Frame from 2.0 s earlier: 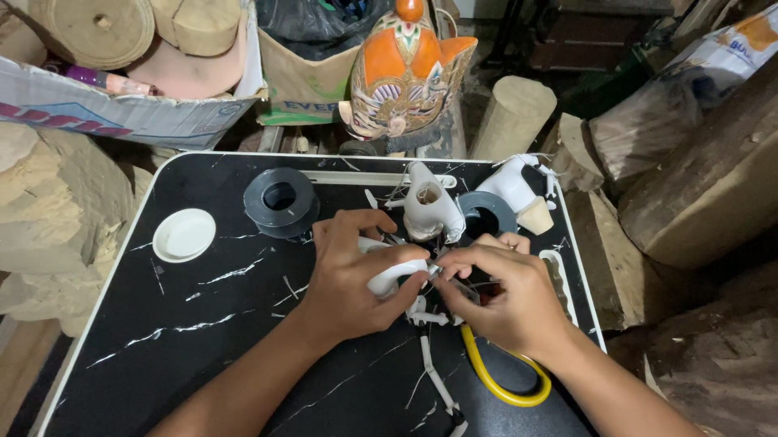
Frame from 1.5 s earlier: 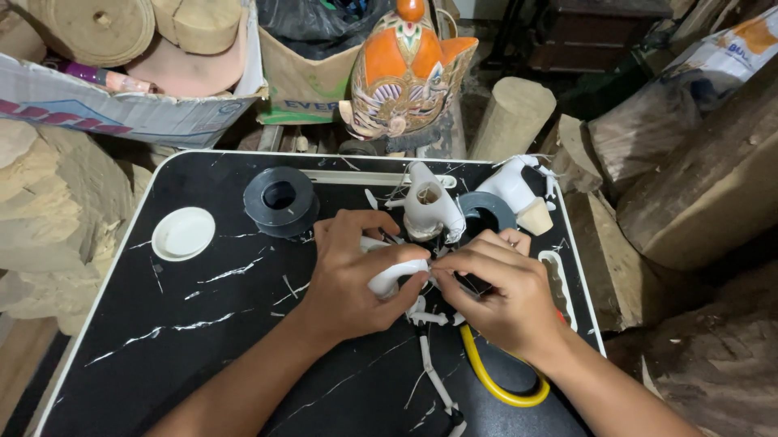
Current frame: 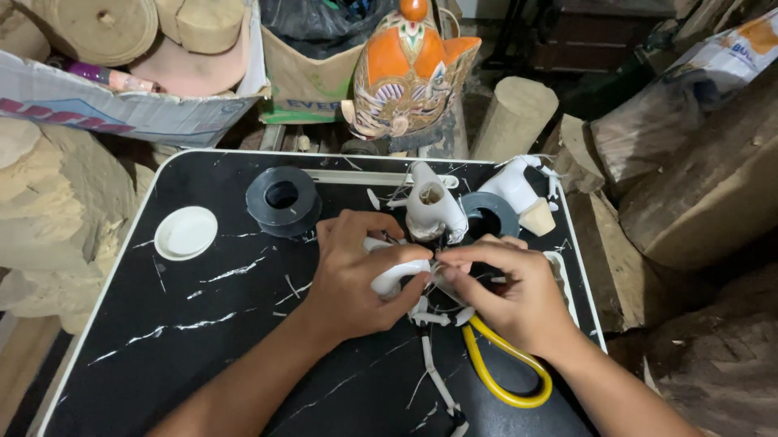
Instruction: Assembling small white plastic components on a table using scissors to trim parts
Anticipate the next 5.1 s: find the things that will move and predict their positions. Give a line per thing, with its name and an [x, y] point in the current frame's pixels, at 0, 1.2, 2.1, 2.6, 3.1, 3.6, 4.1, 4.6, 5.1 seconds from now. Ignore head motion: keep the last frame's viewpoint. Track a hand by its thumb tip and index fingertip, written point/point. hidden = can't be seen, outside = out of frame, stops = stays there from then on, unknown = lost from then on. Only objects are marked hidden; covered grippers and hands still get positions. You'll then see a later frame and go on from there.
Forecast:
left hand: [426, 269]/[428, 256] [426, 268]/[428, 257] [425, 270]/[429, 257] [427, 271]/[429, 255] [427, 271]/[427, 256] [374, 274]/[409, 218] [365, 254]/[405, 221] [363, 256]/[409, 225] [333, 253]/[370, 225]
right hand: [445, 274]/[437, 257] [447, 268]/[435, 256] [431, 268]/[430, 255] [435, 281]/[439, 264] [437, 274]/[436, 268] [434, 275]/[430, 252] [436, 276]/[421, 258] [410, 284]/[414, 260] [414, 282]/[419, 258]

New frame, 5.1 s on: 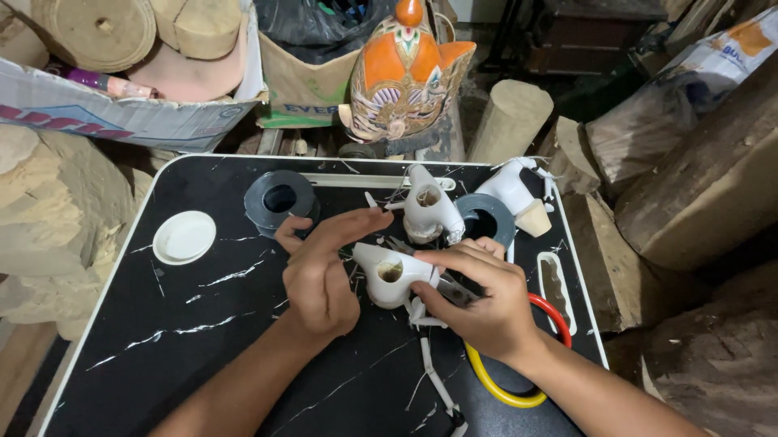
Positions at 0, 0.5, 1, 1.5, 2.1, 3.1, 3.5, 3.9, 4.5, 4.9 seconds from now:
white hollow puppet torso: [393, 276] [397, 271] [404, 266] [403, 273] [408, 279] [411, 279] [413, 279] [415, 279] [413, 273] [409, 271]
white jointed puppet arm with string: [418, 306] [422, 304] [424, 303] [423, 304] [429, 305] [430, 305] [431, 306] [432, 302] [431, 298] [432, 295]
left hand: [333, 254]/[369, 226] [272, 223]/[293, 187] [366, 246]/[393, 210] [400, 253]/[406, 234] [406, 261]/[414, 245] [406, 256]/[417, 245] [394, 268]/[423, 236] [409, 267]/[423, 247] [415, 277]/[417, 263] [416, 273]/[410, 262]
right hand: [413, 282]/[418, 259] [420, 275]/[424, 254] [425, 275]/[432, 253] [421, 289]/[431, 263] [440, 265]/[433, 257] [515, 219]/[511, 217] [498, 233]/[500, 218] [424, 314]/[442, 268] [430, 291]/[442, 252] [454, 278]/[456, 278]

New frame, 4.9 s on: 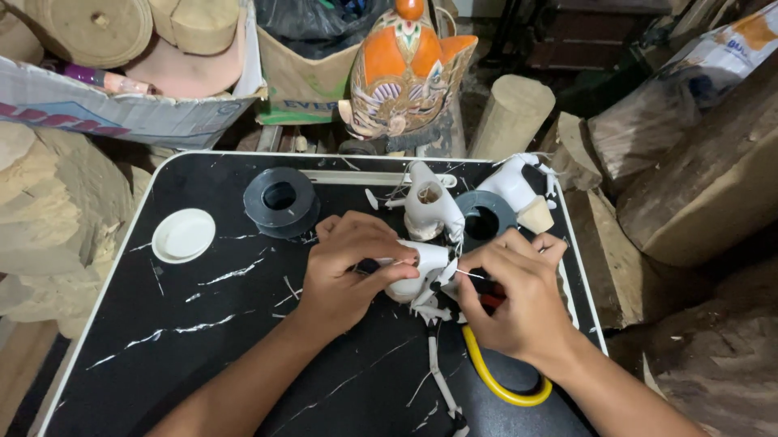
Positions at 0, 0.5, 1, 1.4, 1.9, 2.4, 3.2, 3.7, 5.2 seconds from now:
white hollow puppet torso: [412, 268] [408, 265] [414, 270] [414, 273] [416, 274] [411, 276] [416, 280] [412, 280] [414, 294]
white jointed puppet arm with string: [435, 293] [436, 287] [447, 294] [452, 295] [444, 297] [439, 298] [440, 301] [438, 302] [446, 308]
left hand: [419, 270]/[413, 260] [414, 254]/[400, 237] [420, 266]/[398, 252] [415, 258]/[399, 252] [417, 260]/[401, 253] [412, 258]/[394, 250] [413, 271]/[401, 272] [410, 271]/[396, 261] [417, 285]/[417, 280]
right hand: [458, 275]/[459, 275] [465, 258]/[461, 261] [455, 266]/[466, 270] [453, 265]/[462, 268] [463, 264]/[473, 270] [461, 258]/[456, 258] [430, 293]/[432, 262] [434, 291]/[431, 263] [439, 289]/[434, 261]

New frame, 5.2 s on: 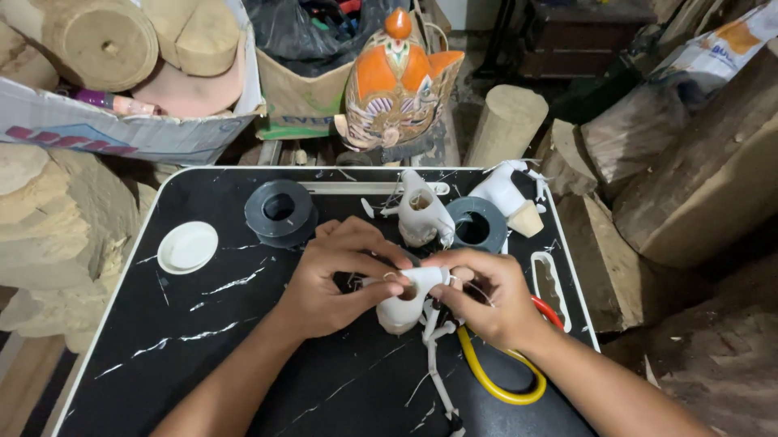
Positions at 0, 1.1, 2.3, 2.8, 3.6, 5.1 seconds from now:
white jointed puppet arm with string: [435, 307] [434, 302] [426, 312] [420, 315] [425, 310] [428, 311]
left hand: [406, 286]/[406, 280] [422, 278]/[413, 273] [414, 269]/[417, 274] [410, 268]/[411, 266] [408, 270]/[412, 264] [418, 277]/[419, 272]
right hand: [430, 290]/[424, 263] [436, 289]/[437, 262] [420, 281]/[423, 270] [410, 287]/[409, 283] [422, 269]/[423, 261] [424, 274]/[419, 267]

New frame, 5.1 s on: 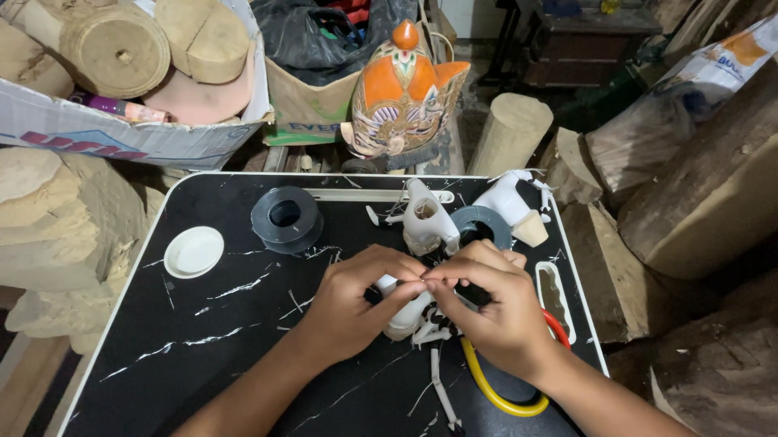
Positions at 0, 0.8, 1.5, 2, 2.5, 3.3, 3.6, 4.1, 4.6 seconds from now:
left hand: [424, 287]/[425, 282] [419, 275]/[419, 272] [417, 274]/[420, 269] [415, 273]/[422, 267] [419, 279]/[419, 273] stops

